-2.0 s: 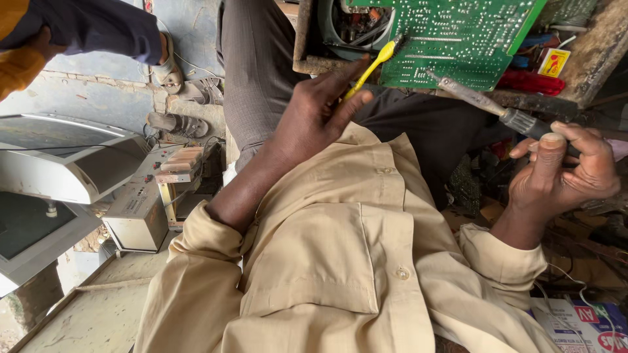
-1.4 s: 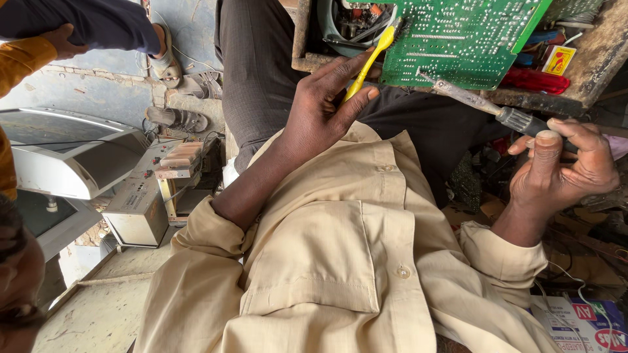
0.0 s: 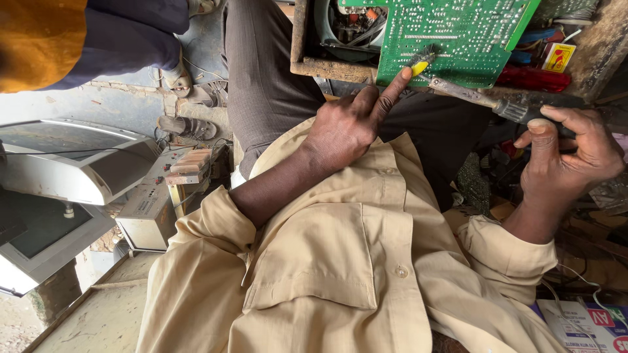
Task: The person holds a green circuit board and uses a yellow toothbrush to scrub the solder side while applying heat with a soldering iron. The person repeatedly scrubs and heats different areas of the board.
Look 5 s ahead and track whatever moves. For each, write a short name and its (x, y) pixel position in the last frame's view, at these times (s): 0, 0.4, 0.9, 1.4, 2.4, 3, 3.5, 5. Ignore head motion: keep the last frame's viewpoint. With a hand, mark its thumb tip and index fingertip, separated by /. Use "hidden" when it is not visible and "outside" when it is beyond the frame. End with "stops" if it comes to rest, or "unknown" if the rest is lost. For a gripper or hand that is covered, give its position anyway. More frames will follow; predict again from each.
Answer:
yellow toothbrush: (412, 73) (411, 67) (392, 104) (353, 71) (392, 72) (425, 76) (421, 74) (360, 66)
soldering iron: (503, 108) (606, 95) (517, 118) (502, 113) (510, 102) (536, 109) (573, 116) (505, 115)
left hand: (368, 109)/(403, 74) (357, 121)/(395, 95) (372, 131)/(389, 97) (366, 90)/(360, 44) (379, 103)/(380, 66) (383, 114)/(419, 70) (390, 106)/(406, 60) (361, 88)/(367, 40)
right hand: (538, 120)/(545, 118) outside/(614, 160) (562, 131)/(561, 130) (545, 128)/(544, 125) (544, 117)/(556, 113) (589, 131)/(583, 131) (608, 144)/(608, 138) (542, 127)/(547, 126)

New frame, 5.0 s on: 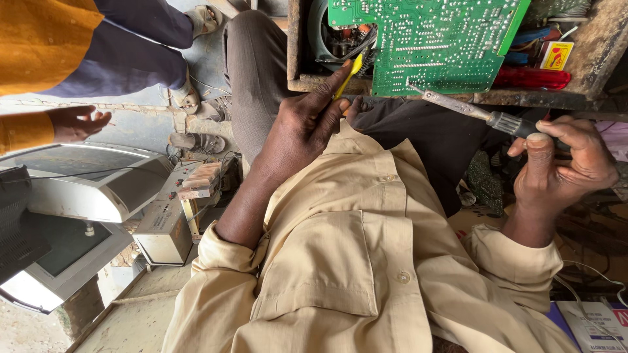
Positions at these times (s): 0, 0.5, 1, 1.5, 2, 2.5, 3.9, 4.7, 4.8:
yellow toothbrush: (344, 84) (348, 89) (393, 76) (427, 155) (328, 82) (336, 226) (337, 95) stops
soldering iron: (496, 120) (492, 114) (489, 112) (567, 133) (555, 99) (569, 112) (497, 123) stops
left hand: (348, 105)/(349, 60) (354, 112)/(348, 64) (358, 122)/(382, 85) (382, 155)/(401, 132) (345, 118)/(332, 91) (530, 310)/(462, 305) (365, 104)/(365, 76) stops
right hand: (533, 131)/(540, 129) (528, 127)/(542, 122) (532, 121)/(533, 121) (560, 137)/(555, 134) (568, 148)/(563, 144) (607, 143)/(594, 143) (540, 138)/(548, 133) (542, 136)/(545, 134) (538, 134)/(543, 132)

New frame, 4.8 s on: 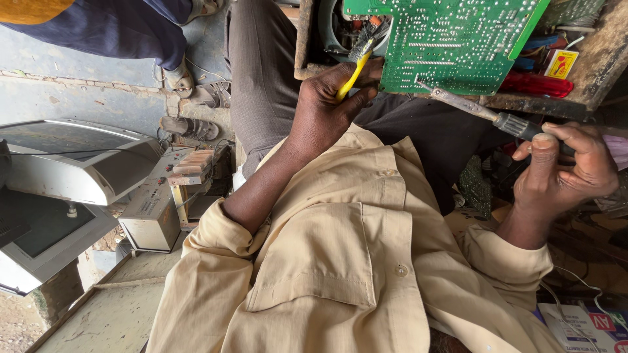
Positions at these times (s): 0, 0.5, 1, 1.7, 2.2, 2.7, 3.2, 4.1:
yellow toothbrush: (348, 84) (295, 144) (310, 82) (368, 88) (394, 77) (415, 68) (421, 119) (361, 75)
soldering iron: (501, 121) (509, 120) (505, 113) (504, 108) (502, 108) (503, 105) (608, 112) (505, 112)
left hand: (374, 95)/(377, 66) (312, 91)/(279, 90) (316, 80)/(314, 50) (362, 105)/(361, 76) (363, 108)/(382, 67) (363, 108)/(402, 75) (354, 117)/(402, 77) (369, 96)/(371, 64)
right hand: (541, 131)/(545, 131) (541, 139)/(544, 134) (549, 121)/(555, 121) (544, 117)/(549, 115) (542, 113)/(548, 115) (541, 111)/(545, 112) (619, 155)/(603, 150) (551, 125)/(553, 127)

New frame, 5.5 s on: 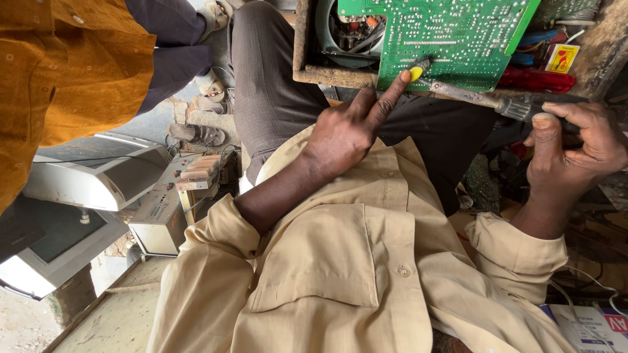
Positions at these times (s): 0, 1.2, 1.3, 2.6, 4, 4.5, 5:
yellow toothbrush: (413, 75) (366, 94) (362, 86) (408, 89) (372, 90) (373, 92) (363, 81)
soldering iron: (504, 105) (507, 115) (503, 114) (527, 109) (506, 109) (509, 102) (510, 98)
left hand: (365, 112)/(399, 75) (365, 114)/(374, 78) (364, 106)/(369, 72) (360, 121)/(403, 82) (371, 106)/(377, 65) (372, 107)/(380, 66) (368, 100)/(367, 57)
right hand: (540, 115)/(550, 109) (556, 126)/(554, 130) (552, 126)/(551, 128) (584, 125)/(578, 125) (551, 121)/(554, 124) (550, 116)/(560, 114) (549, 119)/(560, 109)

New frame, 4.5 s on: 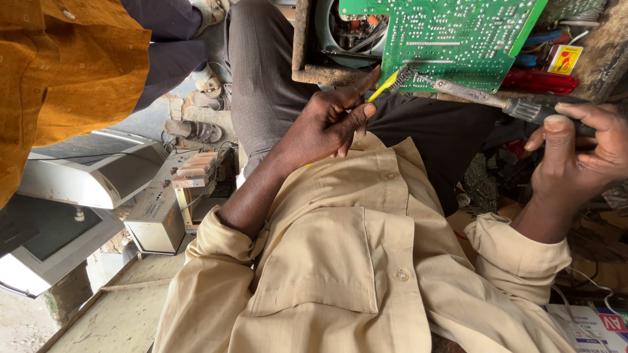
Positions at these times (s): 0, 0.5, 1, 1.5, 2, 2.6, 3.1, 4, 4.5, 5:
yellow toothbrush: (375, 95) (365, 84) (406, 73) (409, 100) (365, 94) (363, 83) (367, 83) (417, 134) (397, 131) (358, 87)
soldering iron: (511, 106) (512, 102) (505, 103) (575, 104) (507, 118) (501, 119) (505, 117) (584, 121) (525, 118) (498, 123)
left hand: (374, 111)/(381, 69) (370, 103)/(370, 60) (366, 111)/(395, 73) (362, 117)/(379, 111) (365, 113)/(370, 95) (367, 97)/(373, 68) (370, 100)/(373, 68) (368, 120)/(401, 76) (357, 137)/(374, 127) (364, 106)/(368, 68)
right hand: (552, 121)/(562, 119) (551, 124)/(562, 114) (540, 121)/(554, 113) (613, 140)/(605, 137) (555, 133)/(557, 133) (542, 131)/(547, 131) (535, 132)/(551, 125) (616, 153)/(594, 159) (577, 142)/(572, 137) (543, 136)/(542, 133)

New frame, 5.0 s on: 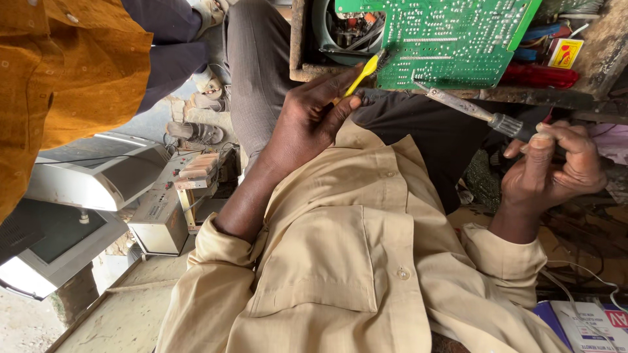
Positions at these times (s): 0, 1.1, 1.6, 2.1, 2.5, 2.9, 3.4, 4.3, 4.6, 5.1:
yellow toothbrush: (353, 86) (381, 84) (409, 88) (393, 105) (354, 85) (362, 88) (365, 83) (417, 86) (415, 106) (378, 88)
soldering iron: (496, 121) (496, 124) (517, 122) (516, 125) (499, 120) (498, 121) (505, 111) (526, 118) (580, 115) (513, 116)
left hand: (359, 105)/(363, 67) (372, 107)/(377, 72) (355, 120)/(400, 82) (364, 122)/(383, 110) (359, 102)/(363, 65) (366, 105)/(369, 67) (369, 102)/(369, 65) (368, 117)/(406, 75) (368, 122)/(377, 114) (367, 111)/(379, 101)
right hand: (541, 133)/(541, 130) (527, 132)/(544, 127) (565, 147)/(565, 139) (560, 145)/(561, 138) (542, 134)/(541, 131) (531, 132)/(540, 127) (539, 129)/(554, 116) (584, 143)/(568, 145) (616, 153)/(595, 155) (562, 138)/(554, 137)

